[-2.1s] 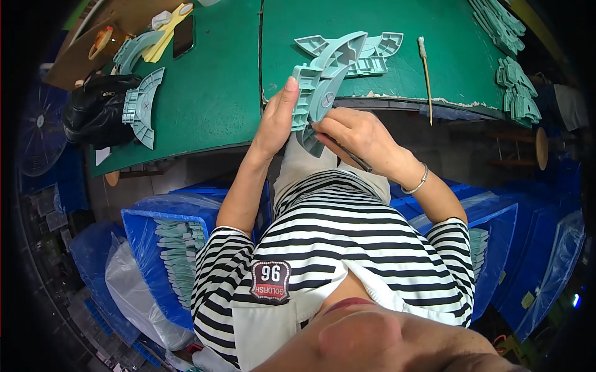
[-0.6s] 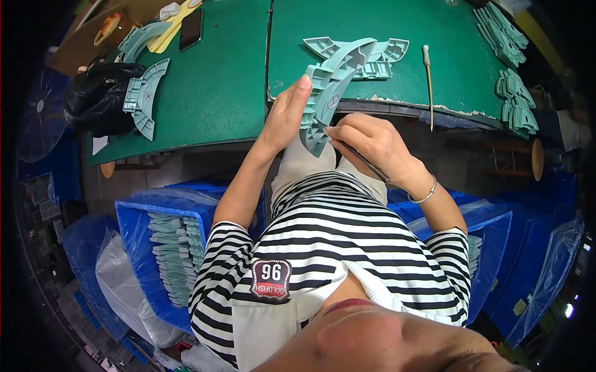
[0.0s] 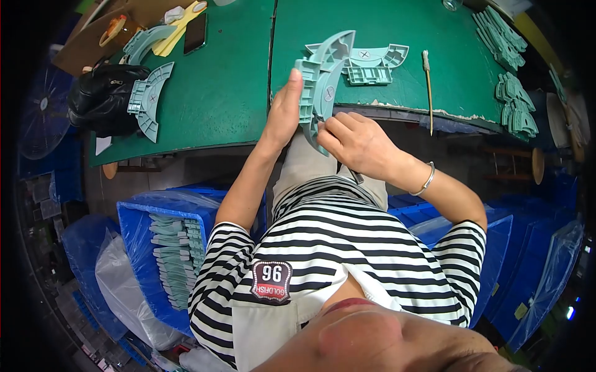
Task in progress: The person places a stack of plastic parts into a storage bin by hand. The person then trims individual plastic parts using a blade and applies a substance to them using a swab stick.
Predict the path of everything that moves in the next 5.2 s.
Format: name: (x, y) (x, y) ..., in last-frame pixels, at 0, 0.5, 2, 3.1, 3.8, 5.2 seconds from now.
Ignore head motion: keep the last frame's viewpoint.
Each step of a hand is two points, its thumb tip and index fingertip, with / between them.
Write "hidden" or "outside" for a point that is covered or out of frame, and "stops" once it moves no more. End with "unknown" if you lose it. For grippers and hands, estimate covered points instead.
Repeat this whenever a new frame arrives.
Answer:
mint curved plastic part: (322, 90) (299, 74) (292, 78) (280, 83) (245, 94) (273, 80)
thin dark trimming blade: (343, 158) (340, 134) (407, 122) (442, 79) (352, 136) (331, 88)
wooden swab stick with wrapped white tip: (429, 91) (429, 91) (429, 91) (429, 84) (344, 150) (314, 96)
left hand: (291, 73)/(316, 77) (264, 64)/(292, 57) (246, 66)/(273, 54) (239, 77)/(268, 64) (221, 80)/(261, 82) (228, 82)/(257, 61)
right hand: (336, 145)/(334, 140) (332, 124)/(327, 117) (392, 116)/(396, 115) (428, 83)/(440, 86) (355, 154)/(357, 148) (333, 104)/(337, 105)

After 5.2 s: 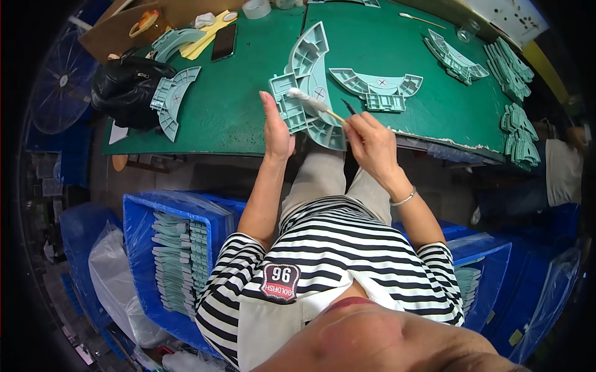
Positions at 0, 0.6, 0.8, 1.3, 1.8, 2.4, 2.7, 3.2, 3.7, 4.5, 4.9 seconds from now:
mint curved plastic part: (311, 97) (222, 123) (216, 123) (231, 122) (246, 119) (197, 88) (165, 98) (173, 97) stops
mint curved plastic part: (382, 89) (382, 89) (382, 89) (382, 89) (382, 89) (382, 89) (382, 89) (382, 89) (382, 89) (377, 57) (284, 77)
thin dark trimming blade: (352, 111) (390, 120) (387, 120) (320, 100) (347, 44) (373, 83) (380, 89) (411, 104) (448, 124) (446, 131) (420, 129)
wooden swab stick with wrapped white tip: (337, 117) (380, 125) (378, 125) (309, 114) (334, 54) (360, 92) (368, 98) (397, 110) (437, 122) (435, 131) (409, 136)
left hand: (260, 94)/(287, 78) (251, 118)/(247, 128) (250, 119)/(246, 129) (264, 119)/(258, 127) (233, 113)/(251, 111) (167, 118)/(184, 96) (176, 95)/(177, 86) (189, 86)/(191, 86) (385, 106)/(355, 99) (370, 57)/(359, 54) (277, 72)/(294, 64)
right hand: (352, 126)/(356, 127) (381, 133)/(380, 136) (380, 133)/(378, 137) (320, 119)/(326, 120) (339, 63)/(345, 66) (364, 99)/(367, 103) (373, 106)/(375, 111) (401, 118)/(399, 121) (438, 131)/(429, 133) (436, 140)/(427, 143) (411, 144)/(402, 147)

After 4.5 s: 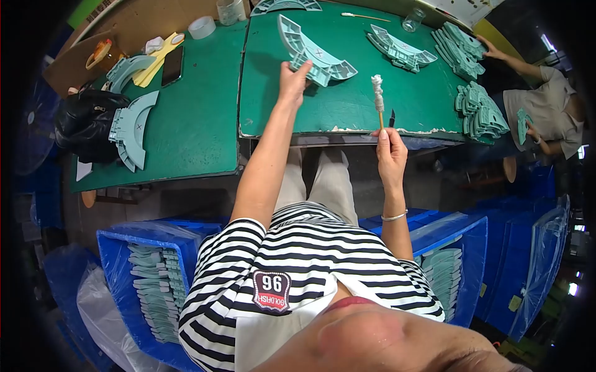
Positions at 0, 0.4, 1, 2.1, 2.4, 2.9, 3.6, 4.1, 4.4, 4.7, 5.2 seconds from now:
mint curved plastic part: (317, 60) (227, 95) (230, 114) (256, 126) (247, 130) (249, 130) (244, 124) (236, 119) (256, 120) (266, 128) (272, 128)
thin dark trimming blade: (392, 121) (364, 124) (304, 136) (318, 95) (329, 100) (304, 152) (306, 152) (287, 171) (360, 82) (356, 88) (361, 80)
wooden swab stick with wrapped white tip: (382, 123) (354, 132) (294, 148) (309, 107) (313, 113) (295, 164) (292, 164) (278, 188) (347, 91) (348, 97) (352, 90)
left hand: (309, 61)/(300, 60) (219, 91)/(234, 81) (234, 109)/(251, 108) (255, 123)/(279, 126) (247, 122)/(272, 123) (243, 116)/(263, 116) (234, 113)/(255, 115) (235, 115)/(248, 115) (228, 114)/(245, 107) (222, 117)/(246, 109) (221, 113)/(249, 105)
right hand: (383, 132)/(374, 136) (357, 140)/(348, 144) (300, 152)/(301, 154) (316, 111)/(324, 114) (322, 119)/(328, 120) (303, 174)/(310, 172) (303, 176)/(306, 174) (294, 183)/(297, 180) (349, 97)/(353, 99) stops

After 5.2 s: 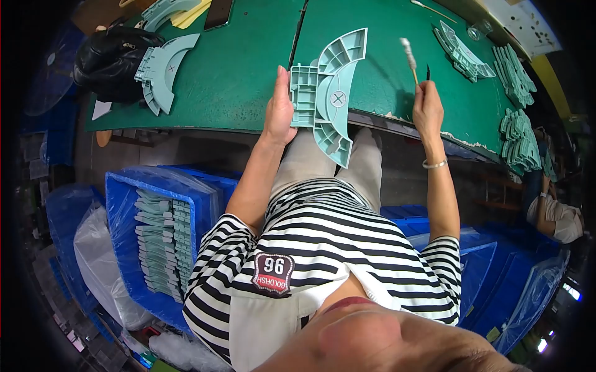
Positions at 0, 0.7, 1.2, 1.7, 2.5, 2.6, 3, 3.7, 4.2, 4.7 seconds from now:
mint curved plastic part: (328, 98) (327, 88) (329, 97) (351, 111) (341, 104) (340, 104) (335, 100) (338, 102) (348, 101) (350, 103)
thin dark trimming blade: (428, 74) (373, 104) (416, 94) (376, 98) (358, 111) (357, 113) (349, 133) (360, 115) (349, 118) (350, 117)
wooden swab stick with wrapped white tip: (417, 82) (363, 116) (409, 95) (413, 101) stops
left hand: (277, 68)/(310, 67) (272, 68)/(311, 66) (277, 67)/(314, 67) (315, 76)/(343, 80) (309, 76)/(332, 79) (309, 75)/(332, 79) (304, 72)/(327, 77) (298, 77)/(318, 78) (307, 85)/(318, 87) (311, 87)/(321, 89)
right hand: (415, 89)/(417, 87) (373, 123)/(378, 124) (414, 97)/(416, 88) (381, 97)/(383, 110) (360, 112)/(366, 127) (358, 116)/(364, 130) (357, 128)/(358, 149) (360, 124)/(356, 134) (351, 125)/(347, 132) (352, 124)/(349, 135)

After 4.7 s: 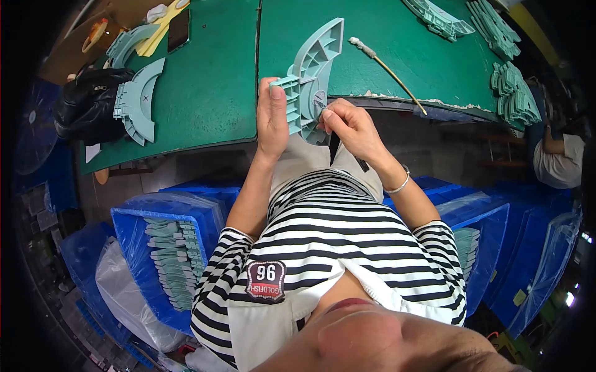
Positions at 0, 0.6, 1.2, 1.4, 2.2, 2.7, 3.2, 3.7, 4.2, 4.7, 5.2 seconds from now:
mint curved plastic part: (311, 95) (309, 92) (288, 69) outside outside outside outside outside outside outside hidden
mint curved plastic part: (439, 18) (439, 18) (439, 18) (439, 18) (439, 18) (439, 18) (439, 18) (442, 19) (460, 21) (355, 92) (324, 100)
thin dark trimming blade: (323, 107) (328, 105) (365, 97) (383, 93) (400, 87) (448, 101) (481, 115) (457, 148) (478, 138) (384, 95) (352, 103)
left hand: (272, 87)/(286, 86) (267, 86)/(283, 85) (272, 56)/(271, 43) outside outside outside outside (430, 25)/(440, 16) (432, 11)/(445, 10) (315, 79)/(328, 75) (278, 75)/(310, 74)
right hand: (326, 113)/(327, 125) (332, 107)/(327, 123) (370, 102)/(363, 119) (387, 99)/(382, 117) (402, 92)/(396, 107) (416, 100)/(412, 110) (470, 114)/(479, 114) (449, 146)/(453, 149) (471, 134)/(460, 135) (374, 101)/(369, 103) (353, 110)/(350, 107)

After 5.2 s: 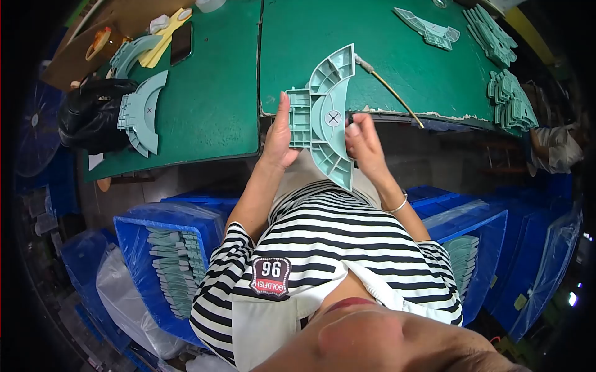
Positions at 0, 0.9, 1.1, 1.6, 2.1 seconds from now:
thin dark trimming blade: (350, 120) (349, 132) (344, 147) (350, 127) (344, 147)
right hand: (350, 127)/(348, 124) (350, 133)/(357, 143) (350, 142)/(355, 154) (355, 128)/(354, 139) (349, 145)/(354, 155)

